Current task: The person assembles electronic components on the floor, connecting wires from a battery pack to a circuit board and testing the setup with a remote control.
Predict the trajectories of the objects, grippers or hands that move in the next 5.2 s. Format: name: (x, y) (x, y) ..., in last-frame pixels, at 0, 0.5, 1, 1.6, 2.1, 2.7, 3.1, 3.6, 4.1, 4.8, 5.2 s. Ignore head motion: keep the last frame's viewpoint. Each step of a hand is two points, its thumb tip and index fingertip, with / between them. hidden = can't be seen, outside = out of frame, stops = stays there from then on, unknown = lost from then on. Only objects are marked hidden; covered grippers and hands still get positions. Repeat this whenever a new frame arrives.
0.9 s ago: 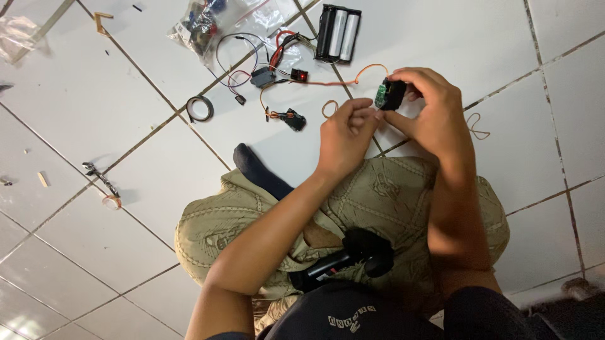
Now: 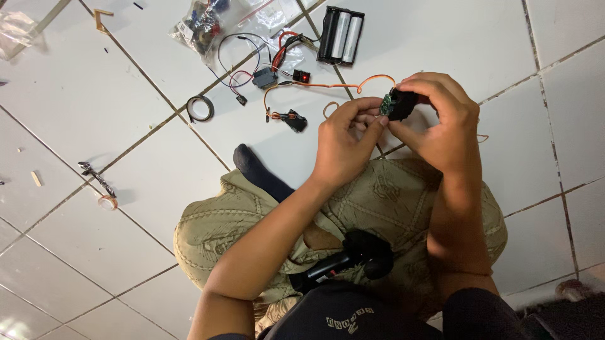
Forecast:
black servo with green circuit board and orange cable: (398, 104) (396, 103) (393, 98) (396, 102) (392, 101) (397, 96) (395, 97) (392, 97) (389, 98) stops
left hand: (383, 120)/(380, 101) (380, 118)/(378, 102) (374, 113)/(375, 99) (376, 117)/(377, 102) (371, 113)/(373, 103) (378, 121)/(379, 101) (380, 124)/(377, 102) (383, 123)/(372, 101) (382, 120)/(371, 104) stops
right hand: (388, 115)/(403, 85) (387, 117)/(400, 79) (397, 111)/(405, 72) (398, 116)/(408, 77) (395, 116)/(403, 77) (404, 106)/(408, 68) (402, 106)/(407, 70) (397, 106)/(405, 72) stops

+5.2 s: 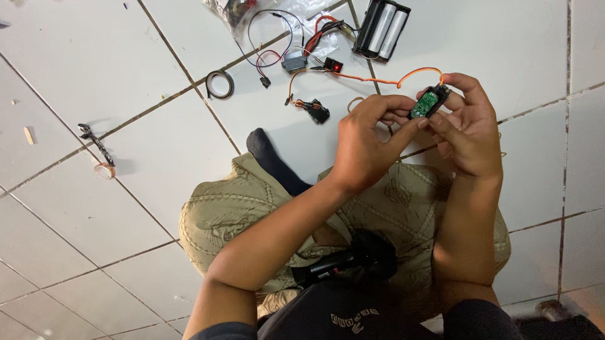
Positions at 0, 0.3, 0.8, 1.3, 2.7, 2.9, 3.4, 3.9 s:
black servo with green circuit board and orange cable: (428, 103) (428, 100) (426, 99) (429, 103) (442, 92) (437, 93) stops
left hand: (421, 122)/(412, 105) (419, 120)/(405, 100) (419, 120)/(406, 101) (420, 124)/(410, 102) (287, 102)/(293, 98) (282, 99)/(283, 93) (272, 100)/(280, 101) (299, 82)/(294, 78)
right hand: (433, 114)/(446, 78) (431, 113)/(449, 83) (444, 99)/(438, 93) (449, 102)/(438, 98) (422, 104)/(444, 76) stops

